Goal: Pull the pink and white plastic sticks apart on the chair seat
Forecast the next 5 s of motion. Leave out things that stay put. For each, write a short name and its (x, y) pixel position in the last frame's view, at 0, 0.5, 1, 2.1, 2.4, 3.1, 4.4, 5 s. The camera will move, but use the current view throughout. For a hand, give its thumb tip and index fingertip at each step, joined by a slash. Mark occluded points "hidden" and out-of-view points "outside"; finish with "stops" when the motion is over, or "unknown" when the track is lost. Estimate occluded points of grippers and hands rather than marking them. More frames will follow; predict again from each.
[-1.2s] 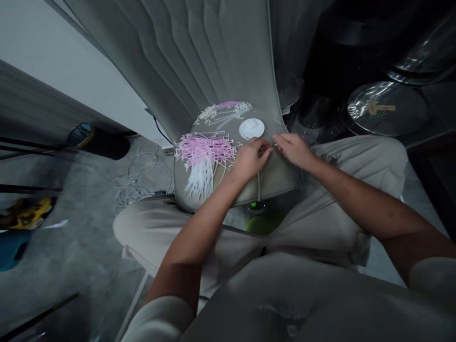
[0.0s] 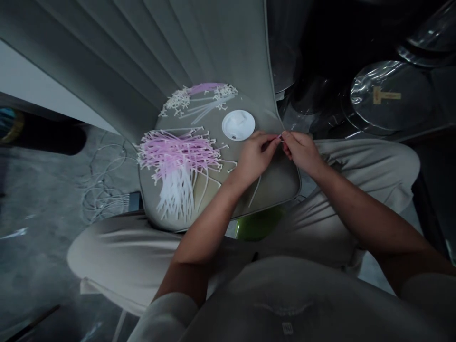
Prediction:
thin white plastic stick: (258, 150) (255, 153) (254, 157) (248, 161) stops
small white plastic end cap: (281, 138) (277, 139) (281, 143) (272, 148) (273, 146) (275, 144) (274, 144) hidden
left hand: (279, 139)/(281, 140) (277, 145)/(277, 144) (277, 147)/(279, 149) (268, 150)/(270, 158) (269, 149)/(273, 154) (271, 147)/(276, 152) stops
right hand: (281, 129)/(284, 149) (278, 132)/(279, 153) (281, 131)/(285, 152) (272, 135)/(277, 157) (274, 131)/(279, 154) (276, 130)/(281, 153) (273, 132)/(278, 153) (272, 133)/(278, 153)

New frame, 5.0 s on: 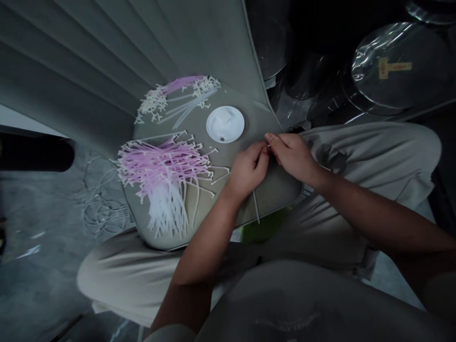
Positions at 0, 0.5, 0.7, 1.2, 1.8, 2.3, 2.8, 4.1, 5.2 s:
small white plastic end cap: hidden hidden hidden hidden hidden hidden (274, 140) (266, 142) (265, 144)
right hand: (265, 132)/(276, 155) (265, 133)/(275, 153) (263, 133)/(274, 153) (266, 137)/(277, 155) (264, 132)/(277, 153) (267, 128)/(275, 152) (272, 122)/(279, 146) (265, 126)/(273, 149) (262, 131)/(272, 149)

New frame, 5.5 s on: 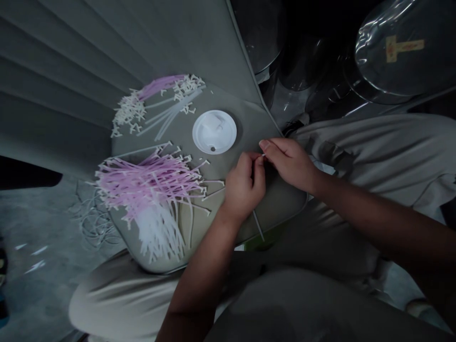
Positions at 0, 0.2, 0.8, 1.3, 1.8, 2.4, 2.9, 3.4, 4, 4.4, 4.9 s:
thin white plastic stick: (234, 181) (234, 180) (235, 181) (234, 180) (229, 179) (232, 184) (229, 183) (229, 183) (236, 178) (240, 181) (224, 207)
small white plastic end cap: (264, 155) (264, 156) hidden hidden hidden hidden (259, 150) (260, 144) hidden hidden hidden
left hand: (261, 161)/(262, 161) (262, 161)/(262, 161) (261, 161)/(261, 161) (259, 164)/(258, 161) (263, 159)/(262, 156) (261, 157)/(262, 154) (256, 152)/(258, 154) (258, 158)/(256, 146) (229, 185)/(227, 176) (227, 191)/(225, 185) (169, 235)/(177, 220)
right hand: (260, 142)/(272, 161) (259, 142)/(273, 161) (259, 145)/(272, 162) (257, 147)/(270, 163) (260, 139)/(271, 159) (258, 140)/(272, 159) (261, 155)/(257, 148) (257, 134)/(265, 147) (247, 124)/(258, 141) (257, 116)/(256, 131) (255, 120)/(254, 130)

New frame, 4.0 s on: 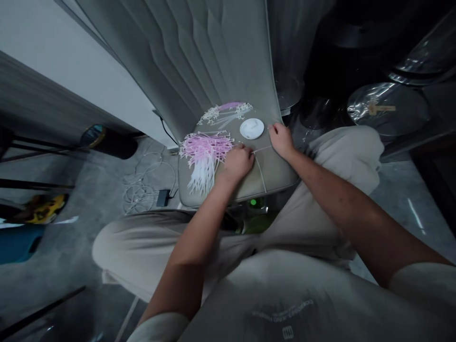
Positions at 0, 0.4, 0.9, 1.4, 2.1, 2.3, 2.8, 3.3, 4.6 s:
thin white plastic stick: (256, 150) (258, 152) (246, 164) stops
left hand: (251, 153)/(251, 152) (249, 157)/(248, 157) (214, 167)/(217, 167) (234, 179)/(235, 178) (235, 181)/(233, 179) (234, 179)/(234, 181) (231, 177)/(232, 178) (223, 174)/(225, 175) (226, 162)/(232, 178)
right hand: (269, 126)/(273, 135) (275, 123)/(273, 132) (274, 125)/(272, 132) (277, 119)/(273, 127) (264, 148)/(271, 153) (264, 149)/(270, 153) (263, 149)/(267, 153) (262, 150)/(264, 155) (256, 140)/(252, 141)

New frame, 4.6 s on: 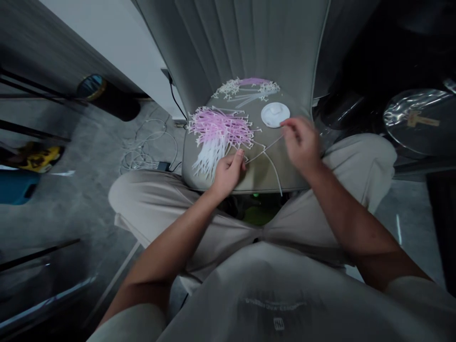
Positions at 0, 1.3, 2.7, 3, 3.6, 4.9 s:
left hand: (243, 150)/(245, 168) (285, 162)/(305, 169) (285, 155)/(297, 167) (290, 157)/(302, 170) (332, 161)/(347, 167) (331, 262)/(332, 253)
right hand: (285, 131)/(278, 130) (249, 187)/(233, 147) (268, 147)/(262, 118) (264, 159)/(263, 121) (335, 137)/(321, 149) (358, 133)/(363, 115)

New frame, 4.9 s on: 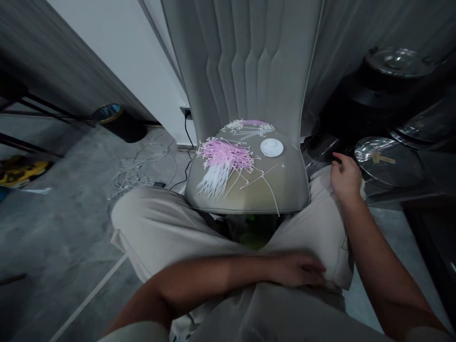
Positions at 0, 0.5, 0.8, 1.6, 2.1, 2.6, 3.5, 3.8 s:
left hand: (328, 280)/(328, 275) (162, 197)/(151, 185) (148, 191)/(141, 186) (214, 168)/(212, 165) (276, 165)/(273, 163) (280, 168)/(284, 164) (284, 173)/(282, 173) (281, 168)/(278, 168)
right hand: (336, 165)/(337, 152) (340, 168)/(340, 165) (337, 164)/(334, 165) (312, 153)/(310, 152) (284, 167)/(283, 169) (283, 165)/(281, 168) (285, 174)/(283, 175) (294, 165)/(292, 166)

